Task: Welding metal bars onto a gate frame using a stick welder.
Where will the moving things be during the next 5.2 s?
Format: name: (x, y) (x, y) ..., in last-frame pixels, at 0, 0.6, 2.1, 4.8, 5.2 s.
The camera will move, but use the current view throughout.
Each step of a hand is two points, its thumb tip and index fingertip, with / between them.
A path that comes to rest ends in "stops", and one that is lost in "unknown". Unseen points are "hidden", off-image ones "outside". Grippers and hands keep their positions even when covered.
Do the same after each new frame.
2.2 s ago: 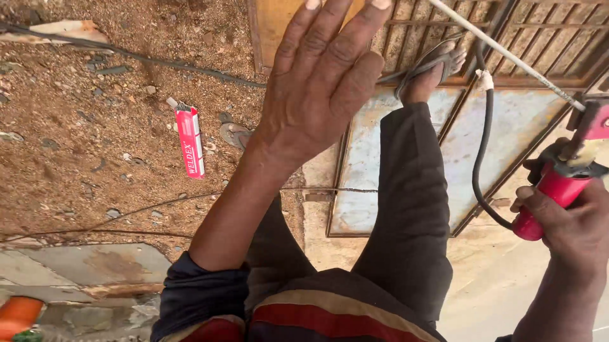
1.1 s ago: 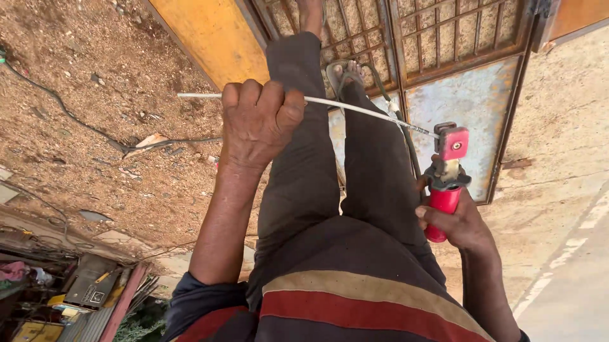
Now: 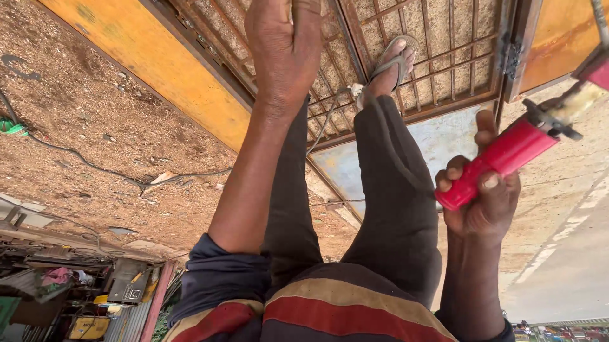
red electrode holder with cable: (528, 133) (500, 98) (484, 13) (497, 25) (496, 24)
welding electrode rod: (599, 19) (476, 1) hidden outside outside
right hand: (487, 182)/(477, 148) (497, 119)/(526, 102) (474, 45)/(499, 20) unknown

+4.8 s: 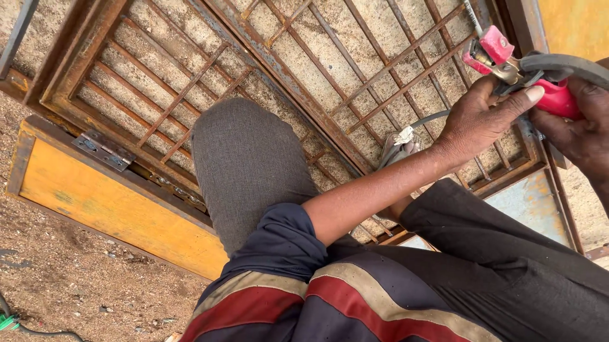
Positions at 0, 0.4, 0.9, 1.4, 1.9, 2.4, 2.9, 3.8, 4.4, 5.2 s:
red electrode holder with cable: (528, 81) (527, 80) (524, 76) (525, 81) (528, 75) (524, 77) (531, 80) (528, 75) (541, 94) (544, 79)
welding electrode rod: (471, 14) outside outside (467, 18) (471, 9) outside (472, 13) outside (478, 20) outside
left hand: (532, 97)/(524, 90) (534, 91)/(523, 88) (536, 87)/(526, 82) (535, 94)/(523, 91) (535, 91)/(524, 84) (534, 88)/(526, 80) (538, 95)/(527, 89) (539, 87)/(529, 82) (548, 109)/(531, 107) (550, 94)/(545, 77)

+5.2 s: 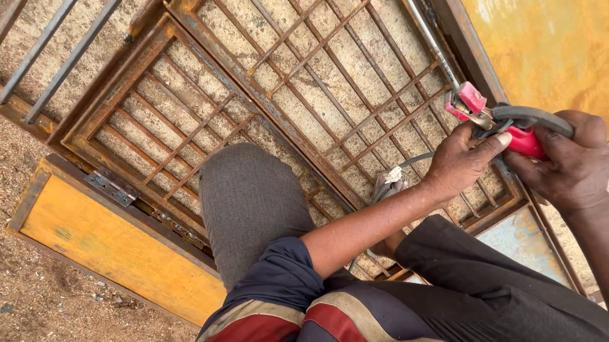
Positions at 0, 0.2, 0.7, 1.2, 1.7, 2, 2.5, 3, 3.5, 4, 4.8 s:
welding electrode rod: (431, 41) (425, 32) (425, 28) (426, 26) (424, 26) (425, 26) (426, 21) (421, 22) (427, 21) (426, 17) (424, 16)
right hand: (511, 154)/(533, 128) (509, 155)/(534, 131) (508, 153)/(536, 127) (510, 152)/(536, 126) (512, 151)/(536, 126) (510, 151)/(536, 128) (509, 149)/(537, 124) (512, 149)/(537, 125) (512, 147)/(539, 120) (514, 144)/(539, 119) (511, 143)/(536, 115)

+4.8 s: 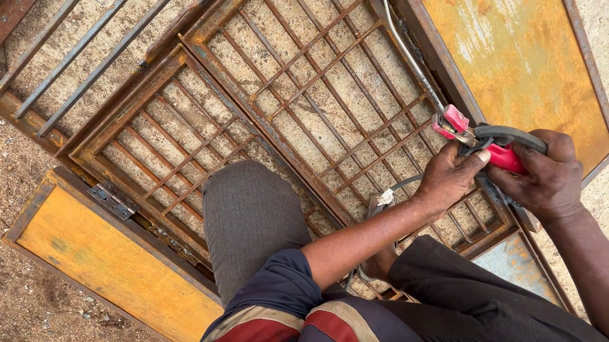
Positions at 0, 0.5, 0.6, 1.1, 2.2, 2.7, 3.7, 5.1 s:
red electrode holder with cable: (481, 143) (482, 143) (482, 143) (483, 143) (489, 100) (442, 110) (469, 94) (465, 92)
welding electrode rod: (409, 55) (412, 54) (412, 54) (415, 53) hidden hidden outside outside
left hand: (485, 154)/(483, 147) (487, 155)/(484, 146) (487, 155)/(485, 147) (488, 153)/(486, 146) (404, 91)/(409, 87) (323, 126)/(310, 105) (463, 127)/(476, 101) (462, 121)/(471, 106)
right hand: (492, 170)/(512, 145) (494, 171)/(515, 148) (494, 171)/(515, 148) (495, 171)/(516, 144) (471, 128)/(484, 131) (428, 141)/(448, 121) (452, 132)/(468, 119) (446, 130)/(471, 114)

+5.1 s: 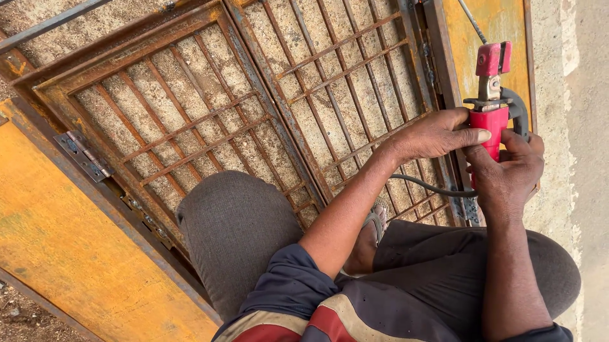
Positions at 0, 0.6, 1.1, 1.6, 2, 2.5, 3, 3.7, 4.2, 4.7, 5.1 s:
red electrode holder with cable: (489, 114) (490, 117) (488, 116) (488, 115) (502, 105) (379, 121) (280, 155) (248, 121) (246, 149) (268, 130) (252, 123)
welding electrode rod: (471, 19) (471, 23) (469, 22) (469, 21) (496, 23) hidden hidden (171, 94) hidden hidden hidden
left hand: (488, 137)/(482, 129) (489, 139)/(479, 129) (489, 139)/(479, 131) (488, 137)/(478, 132) (499, 128)/(491, 113) (342, 90)/(353, 110) (253, 132)/(270, 136) (254, 132)/(255, 122) (236, 154)/(248, 133) (254, 133)/(252, 116) (251, 134)/(250, 123)
right hand: (469, 143)/(491, 134) (470, 145)/(491, 138) (469, 145)/(490, 138) (470, 144)/(491, 135) (475, 126)/(490, 123) (373, 97)/(369, 101) (254, 142)/(257, 148) (260, 143)/(261, 141) (263, 167)/(245, 142) (258, 137)/(259, 133) (258, 142)/(257, 137)

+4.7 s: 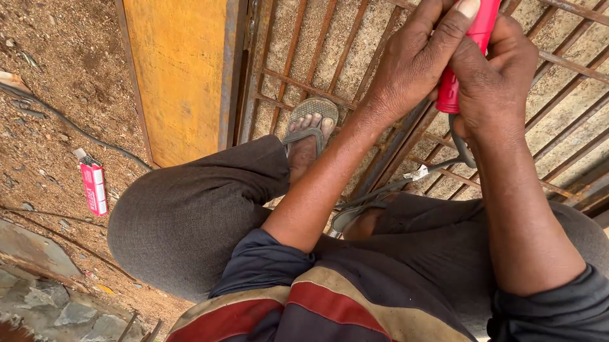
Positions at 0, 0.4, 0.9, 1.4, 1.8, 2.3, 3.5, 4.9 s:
red electrode holder with cable: (471, 33) (469, 5) outside outside outside outside outside outside
left hand: (461, 18)/outside (461, 15)/(458, 5) (464, 13)/(456, 10) (467, 14)/(457, 11) (471, 13)/(460, 7) (462, 14)/(454, 10) (465, 14)/(457, 8) (458, 16)/(452, 10)
right hand: (456, 29)/(459, 26) (449, 34)/(450, 29) (448, 37)/(448, 30) (450, 37)/(448, 28) (456, 34)/(454, 25) (448, 34)/(447, 26) stops

